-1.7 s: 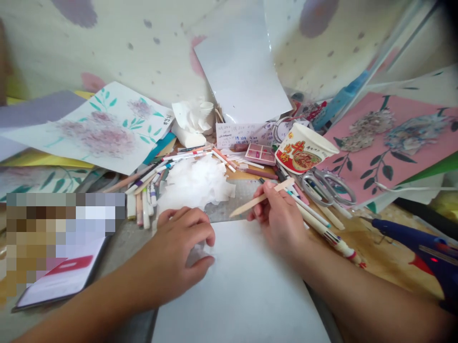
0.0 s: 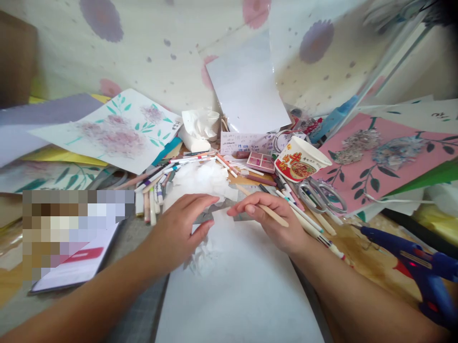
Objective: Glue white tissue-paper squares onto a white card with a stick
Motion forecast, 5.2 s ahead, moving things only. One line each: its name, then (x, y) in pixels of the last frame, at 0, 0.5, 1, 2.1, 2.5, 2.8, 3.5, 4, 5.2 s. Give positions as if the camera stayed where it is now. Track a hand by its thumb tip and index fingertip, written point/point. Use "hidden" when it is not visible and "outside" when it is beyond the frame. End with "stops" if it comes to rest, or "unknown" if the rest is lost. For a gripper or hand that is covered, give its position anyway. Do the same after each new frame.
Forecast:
wooden craft stick: (263, 207) (266, 206) (259, 205) (245, 223) (246, 220) (262, 214) (246, 222) (247, 222) (262, 197)
white tissue-paper square: (223, 216) (227, 221) (225, 237) (217, 246) (221, 244) (222, 244) (216, 248) (218, 250) hidden
left hand: (210, 217)/(217, 200) (207, 226)/(223, 225) (217, 244)/(220, 256) (213, 256)/(216, 268) (220, 243)/(219, 250) (217, 241)/(215, 248) (206, 248)/(214, 244) (212, 245)/(213, 251) (210, 230)/(212, 235)
right hand: (244, 207)/(236, 213) (246, 206)/(244, 212) (257, 198)/(238, 205) (238, 214)/(234, 231) (236, 213)/(234, 228) (253, 202)/(252, 219) (238, 212)/(239, 229) (238, 211)/(239, 229) (260, 186)/(253, 197)

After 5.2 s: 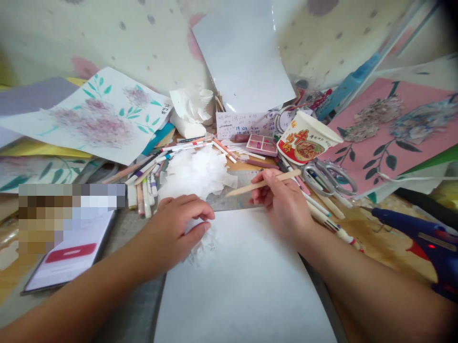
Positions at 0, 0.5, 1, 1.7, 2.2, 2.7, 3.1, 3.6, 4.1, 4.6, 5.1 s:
wooden craft stick: (263, 184) (239, 193) (267, 182) (264, 205) (267, 213) (250, 217) (245, 217) (255, 211) (250, 214) stops
white tissue-paper square: (230, 181) (225, 184) (228, 197) (228, 232) (224, 241) (222, 243) (220, 242) (210, 238) (211, 241) (214, 247) (216, 242)
left hand: (207, 222)/(210, 226) (196, 209)/(202, 215) (203, 209)/(205, 195) (214, 236)/(221, 248) (213, 242)/(215, 255) (214, 241)/(216, 251) (215, 239)/(216, 248) (198, 213)/(203, 218) (201, 235)/(207, 243) (209, 244)/(212, 252) (208, 236)/(218, 246)
right hand: (261, 172)/(253, 184) (230, 201)/(223, 202) (245, 187)/(244, 192) (240, 216)/(243, 221) (259, 192)/(251, 220) (237, 205)/(238, 227) (231, 205)/(235, 225) (250, 193)/(247, 214) (241, 201)/(242, 219) (240, 203)/(240, 220) (238, 202)/(239, 218)

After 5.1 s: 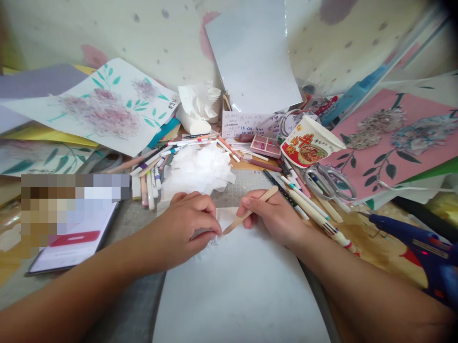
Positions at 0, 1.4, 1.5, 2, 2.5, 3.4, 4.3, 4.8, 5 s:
wooden craft stick: (250, 210) (255, 200) (257, 201) (268, 212) (241, 231) (242, 218) (249, 191) (253, 184) (266, 182)
white tissue-paper square: hidden (213, 216) (211, 221) (217, 228) (210, 234) (208, 237) hidden hidden hidden
left hand: (210, 229)/(220, 239) (210, 216)/(206, 222) (209, 222)/(203, 227) (216, 229)/(211, 236) (212, 231)/(209, 234) (203, 236)/(204, 239) (200, 234)/(205, 236) (200, 233)/(204, 233) (208, 214)/(206, 207)
right hand: (242, 197)/(242, 213) (243, 217)/(231, 210) (247, 210)/(231, 205) (269, 197)/(245, 218) (225, 226)/(228, 249) (233, 205)/(228, 230) (238, 196)/(226, 190) (235, 189)/(228, 191) (249, 181)/(245, 184)

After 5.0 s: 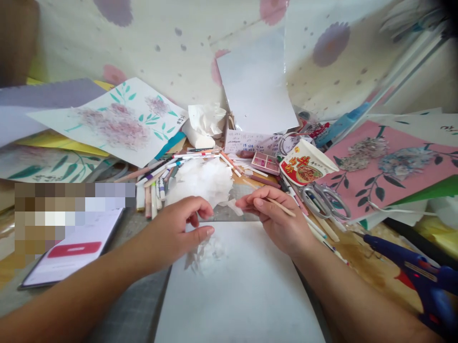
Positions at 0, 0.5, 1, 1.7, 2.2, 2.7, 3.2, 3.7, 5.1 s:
wooden craft stick: (270, 200) (294, 208) (265, 246) (243, 232) (260, 219) (257, 206) (238, 206) (261, 200) (254, 249)
white tissue-paper square: (235, 208) (225, 243) (219, 248) (213, 249) (217, 244) hidden hidden hidden hidden
white tissue-paper square: hidden hidden hidden hidden hidden hidden (212, 203) (221, 208) (219, 252)
left hand: (213, 228)/(210, 221) (220, 239)/(211, 247) (213, 245)/(211, 252) (217, 260)/(217, 250) (211, 240)/(209, 247) (211, 240)/(209, 248) (210, 239)/(207, 247) (210, 225)/(211, 212) (210, 251)/(201, 259)
right hand: (254, 198)/(250, 201) (280, 200)/(253, 193) (255, 238)/(243, 265) (227, 221)/(226, 250) (250, 204)/(244, 228) (248, 206)/(235, 198) (225, 212)/(215, 211) (243, 206)/(240, 205) (244, 251)/(241, 273)

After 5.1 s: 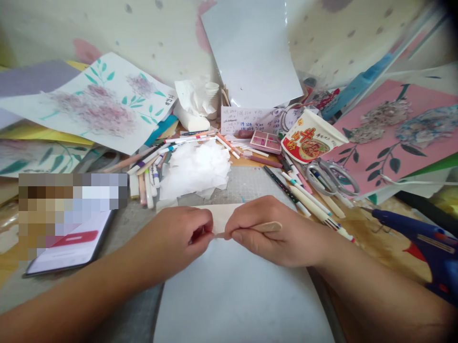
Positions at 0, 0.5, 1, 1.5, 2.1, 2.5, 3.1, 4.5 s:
wooden craft stick: (249, 231) (239, 212) (245, 207) (254, 181) (235, 189) (222, 200) (229, 195) (253, 201)
white tissue-paper square: hidden hidden hidden hidden (203, 193) (205, 197) (204, 191) (218, 215)
left hand: (207, 235)/(199, 242) (215, 252)/(215, 239) (206, 227)/(203, 238) (206, 228)/(206, 235) (205, 228)/(205, 235) (200, 216)/(197, 225) (201, 203)/(202, 199) (210, 213)/(204, 221)
right hand: (239, 234)/(236, 255) (229, 217)/(233, 235) (228, 203)/(233, 220) (237, 176)/(226, 175) (221, 194)/(212, 195) (220, 212)/(207, 208) (228, 208)/(217, 203) (223, 218)/(235, 213)

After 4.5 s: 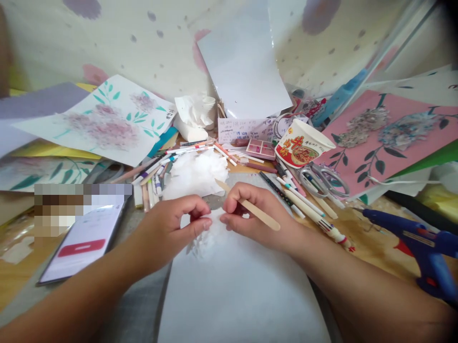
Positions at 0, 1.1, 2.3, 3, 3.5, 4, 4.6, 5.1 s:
wooden craft stick: (248, 205) (249, 230) (242, 212) (242, 216) (244, 212) (244, 210) (242, 214) (274, 208)
white tissue-paper square: (217, 219) (219, 239) (219, 231) (219, 231) (215, 236) hidden hidden hidden
white tissue-paper square: hidden hidden hidden hidden hidden (190, 195) (201, 199) (213, 225)
left hand: (210, 218)/(205, 226) (210, 242)/(202, 253) (213, 237)/(214, 243) (215, 233)/(210, 239) (206, 235)/(207, 239) (186, 200)/(189, 191) (195, 199)/(192, 205) (206, 224)/(202, 238)
right hand: (221, 221)/(232, 216) (218, 235)/(244, 256) (219, 213)/(228, 239) (218, 223)/(229, 242) (223, 211)/(230, 234) (222, 210)/(229, 232) (223, 211)/(229, 233) (247, 207)/(243, 227)

